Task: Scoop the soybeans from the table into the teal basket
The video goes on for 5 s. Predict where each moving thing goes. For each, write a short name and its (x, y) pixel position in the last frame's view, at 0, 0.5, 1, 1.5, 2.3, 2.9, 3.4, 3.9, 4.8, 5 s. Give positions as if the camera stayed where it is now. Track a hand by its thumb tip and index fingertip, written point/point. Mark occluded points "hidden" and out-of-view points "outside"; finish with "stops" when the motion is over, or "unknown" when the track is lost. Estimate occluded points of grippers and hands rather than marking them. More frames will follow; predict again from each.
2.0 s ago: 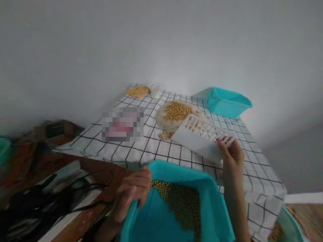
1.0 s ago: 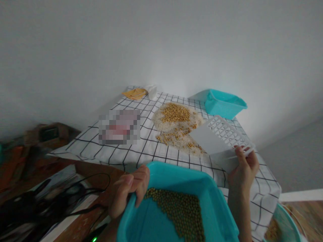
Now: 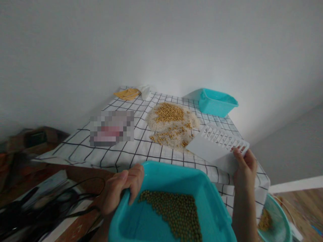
left hand: (128, 169)/(130, 205) (129, 170)/(130, 206) (127, 170)/(129, 206) (128, 172)/(129, 208) (126, 172)/(129, 207) (128, 169)/(131, 205) (129, 171)/(132, 208) (126, 171)/(129, 206) (127, 176)/(131, 211) (126, 176)/(131, 209)

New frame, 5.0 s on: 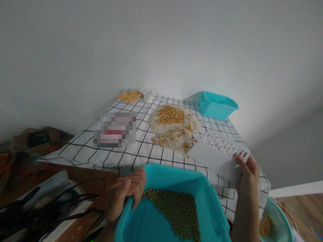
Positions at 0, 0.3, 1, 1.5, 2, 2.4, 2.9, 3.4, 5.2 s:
white slotted plastic scraper: (220, 154) (219, 154) (211, 158) (210, 152) (213, 143) (211, 145) (209, 147) (207, 148) (207, 153)
right hand: (237, 156)/(236, 157) (236, 155)/(235, 158) (226, 154)/(224, 154) (224, 147)/(221, 144) (229, 145)/(228, 145) (226, 145)/(225, 145) (225, 146)/(224, 146) (224, 147)/(223, 149) (224, 152)/(223, 153)

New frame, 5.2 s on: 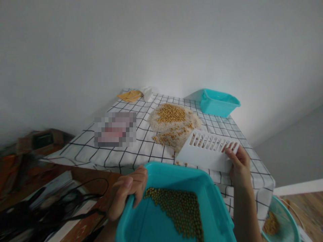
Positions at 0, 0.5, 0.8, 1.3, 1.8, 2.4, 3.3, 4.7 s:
teal plastic basket with soybeans: hidden hidden hidden (175, 209) (174, 208) (172, 208) (167, 208) (166, 209)
white slotted plastic scraper: (208, 151) (205, 152) (202, 151) (205, 149) (204, 144) (203, 146) (202, 149) (189, 146)
right hand: (226, 149)/(225, 151) (221, 148)/(220, 147) (217, 146)/(215, 147) (218, 142)/(217, 143) (219, 139)/(219, 140) (218, 142)/(218, 143) (217, 144)/(218, 146) (204, 141)/(201, 138)

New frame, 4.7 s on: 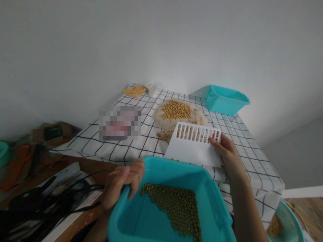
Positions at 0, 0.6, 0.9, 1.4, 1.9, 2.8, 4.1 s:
teal plastic basket with soybeans: (171, 206) (171, 207) (171, 207) (170, 206) (170, 200) stops
white slotted plastic scraper: (194, 143) (198, 143) (196, 145) (225, 132) (228, 134) (211, 135) (207, 134)
right hand: (210, 139)/(207, 136) (214, 139)/(212, 137) (214, 140)/(211, 138) (240, 137)/(240, 138) (241, 138)/(241, 141) (214, 137)/(213, 137) (210, 138)/(210, 141)

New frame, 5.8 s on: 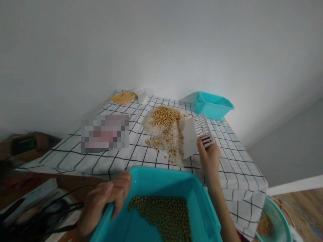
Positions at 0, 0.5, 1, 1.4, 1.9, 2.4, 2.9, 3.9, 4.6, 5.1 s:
white slotted plastic scraper: (196, 135) (187, 127) (200, 126) (214, 139) (196, 139) (190, 129) (207, 142) (189, 131) (192, 125) (214, 136)
right hand: (199, 139)/(200, 141) (191, 134)/(191, 135) (206, 135)/(206, 134) (218, 142)/(219, 144) (195, 145)/(197, 144) (189, 141)/(193, 139) (206, 149)/(209, 148) (188, 137)/(189, 136) (195, 135)/(197, 133) (226, 144)/(227, 144)

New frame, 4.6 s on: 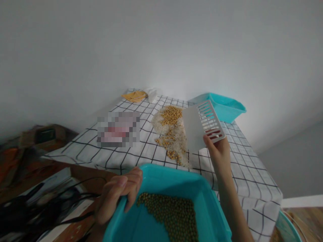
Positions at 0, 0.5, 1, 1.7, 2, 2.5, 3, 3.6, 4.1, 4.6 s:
white slotted plastic scraper: (202, 126) (224, 139) (224, 158) (222, 161) (221, 161) (222, 162) (221, 157) (210, 154) (212, 151) (229, 156)
left hand: (126, 175)/(124, 214) (127, 174)/(125, 214) (126, 174)/(124, 211) (127, 174)/(126, 211) (127, 174)/(125, 211) (127, 175)/(125, 212) (127, 176)/(125, 213) (126, 177)/(125, 213) (127, 174)/(124, 211) (130, 169)/(126, 206)
right hand: (205, 136)/(207, 134) (237, 147)/(237, 148) (242, 156)/(240, 157) (239, 156)/(238, 159) (238, 156)/(237, 158) (241, 157)/(239, 160) (238, 153)/(238, 155) (229, 151)/(228, 156) (231, 150)/(228, 151) (247, 155)/(246, 159)

